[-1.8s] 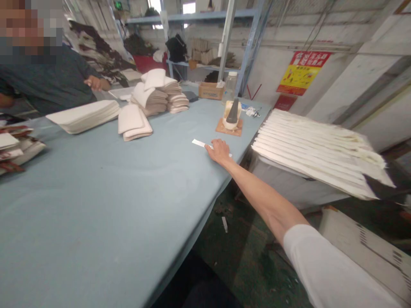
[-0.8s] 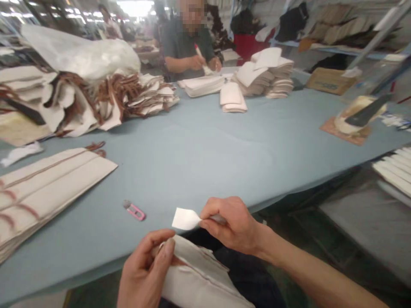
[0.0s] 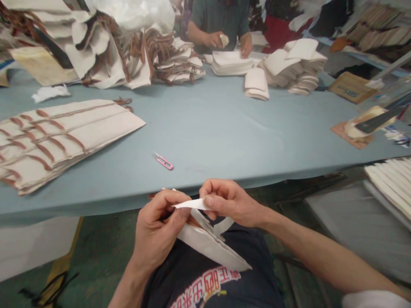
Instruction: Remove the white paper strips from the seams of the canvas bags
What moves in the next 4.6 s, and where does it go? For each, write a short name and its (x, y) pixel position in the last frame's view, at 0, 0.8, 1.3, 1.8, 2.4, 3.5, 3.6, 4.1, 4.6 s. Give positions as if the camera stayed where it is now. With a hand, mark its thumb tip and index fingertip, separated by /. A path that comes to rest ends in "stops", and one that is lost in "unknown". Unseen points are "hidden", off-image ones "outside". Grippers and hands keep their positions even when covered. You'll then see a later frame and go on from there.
white paper strip: (202, 204) (205, 188) (208, 192) (217, 202) (203, 205) (195, 202) (195, 202) (196, 203) (200, 204)
cream canvas bag with brown lining: (207, 244) (217, 220) (209, 222) (191, 198) (182, 212) (183, 209) stops
left hand: (191, 206)/(190, 211) (210, 207)/(196, 210) (199, 214)/(195, 223) (191, 199)/(195, 201) (177, 207)/(185, 204) unknown
right hand: (200, 202)/(205, 207) (205, 185)/(205, 195) (208, 190)/(211, 198) (197, 197)/(209, 207) (190, 199)/(199, 208) (186, 196)/(194, 205) (187, 196)/(195, 205) (189, 196)/(198, 206) (184, 199)/(192, 201)

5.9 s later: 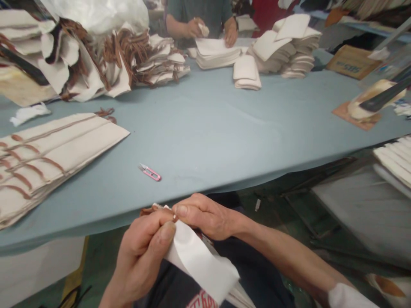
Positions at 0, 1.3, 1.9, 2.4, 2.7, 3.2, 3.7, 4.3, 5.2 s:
white paper strip: (202, 261) (173, 244) (178, 247) (176, 271) (168, 307) (160, 300) (149, 299) (157, 293) (154, 306)
cream canvas bag with brown lining: (189, 257) (167, 245) (171, 239) (169, 261) (155, 289) (156, 274) (151, 277) (160, 269) (141, 274)
left hand: (172, 224)/(174, 250) (159, 241)/(160, 255) (154, 227)/(156, 241) (167, 249)/(155, 277) (151, 276)/outside (145, 263)/(134, 283) (132, 260)/(137, 273) (133, 265)/(163, 245) unknown
right hand: (165, 227)/(194, 232) (177, 249)/(182, 249) (200, 258)/(202, 266) (173, 272)/(177, 223) outside/(96, 270) (127, 307)/(166, 251) (130, 289)/(164, 248) (144, 285)/(174, 254) (145, 262)/(170, 253)

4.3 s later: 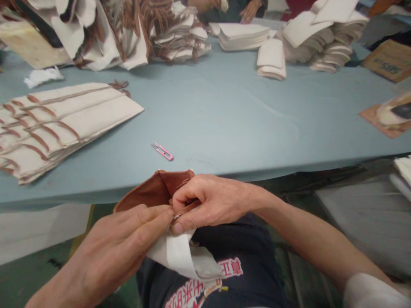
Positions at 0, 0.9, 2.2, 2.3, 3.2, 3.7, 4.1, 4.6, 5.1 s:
white paper strip: (179, 253) (185, 260) (192, 241) (192, 239) (186, 242) (191, 212) (181, 205) (175, 214) (177, 205)
cream canvas bag with brown lining: (180, 234) (170, 232) (188, 223) (187, 223) (191, 224) (193, 206) (175, 204) (173, 211) (173, 205)
right hand: (167, 244)/(193, 222) (175, 221)/(197, 218) (183, 204)/(197, 210) (182, 205)/(195, 209) (185, 198)/(188, 204) (163, 179)/(172, 184) (174, 185)/(180, 195) (176, 209)/(183, 213) (176, 206)/(189, 207)

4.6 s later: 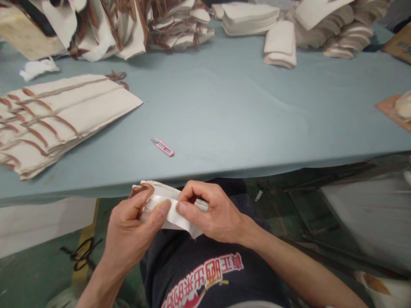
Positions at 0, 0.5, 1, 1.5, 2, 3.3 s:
white paper strip: (174, 213) (176, 204) (185, 208) (187, 208) (200, 216) (147, 276)
cream canvas bag with brown lining: (172, 210) (172, 204) (179, 207) (188, 223) (197, 216) (156, 252)
left hand: (165, 199)/(161, 215) (165, 195)/(155, 216) (175, 198)/(166, 218) (174, 203)/(177, 220) (198, 202)/(185, 223) (109, 203)/(144, 230)
right hand: (175, 208)/(182, 212) (175, 205)/(189, 206) (179, 206)/(198, 201) (164, 230)/(193, 215) (200, 227)/(200, 211) (133, 230)/(172, 212)

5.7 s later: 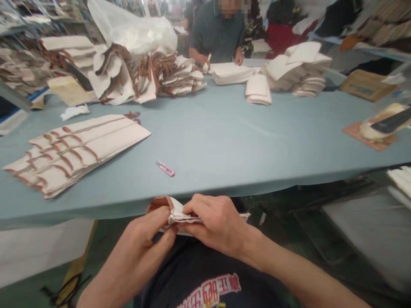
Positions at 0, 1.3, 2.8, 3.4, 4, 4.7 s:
cream canvas bag with brown lining: (181, 217) (185, 213) (179, 215) (187, 221) (188, 219) (189, 223)
left hand: (174, 227)/(171, 242) (184, 199)/(183, 223) (181, 221)/(187, 222) (185, 218)/(188, 225) (186, 210)/(186, 218) (187, 213)/(189, 221)
right hand: (172, 228)/(184, 221) (188, 219)/(196, 214) (183, 229)/(192, 220) (187, 221)/(194, 219) (187, 208)/(190, 212) (188, 206)/(192, 211)

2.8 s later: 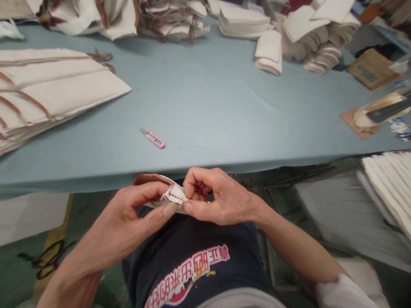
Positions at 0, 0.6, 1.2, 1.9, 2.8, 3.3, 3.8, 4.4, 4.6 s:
cream canvas bag with brown lining: (175, 196) (184, 202) (184, 200) (185, 204) (192, 202) (191, 198) (191, 201) (190, 189) (189, 188)
left hand: (177, 203)/(184, 204) (182, 200)/(184, 207) (183, 190)/(181, 198) (184, 194)/(185, 201) (191, 197)/(180, 203) (188, 196)/(190, 202) (185, 192)/(191, 206) (184, 190)/(186, 196) (187, 190)/(191, 196)
right hand: (180, 213)/(191, 202) (185, 202)/(193, 200) (183, 188)/(186, 191) (185, 185)/(188, 189) (188, 192)/(190, 194) (192, 186)/(193, 192) (197, 194)/(199, 198) (191, 183)/(193, 189) (192, 183)/(193, 189)

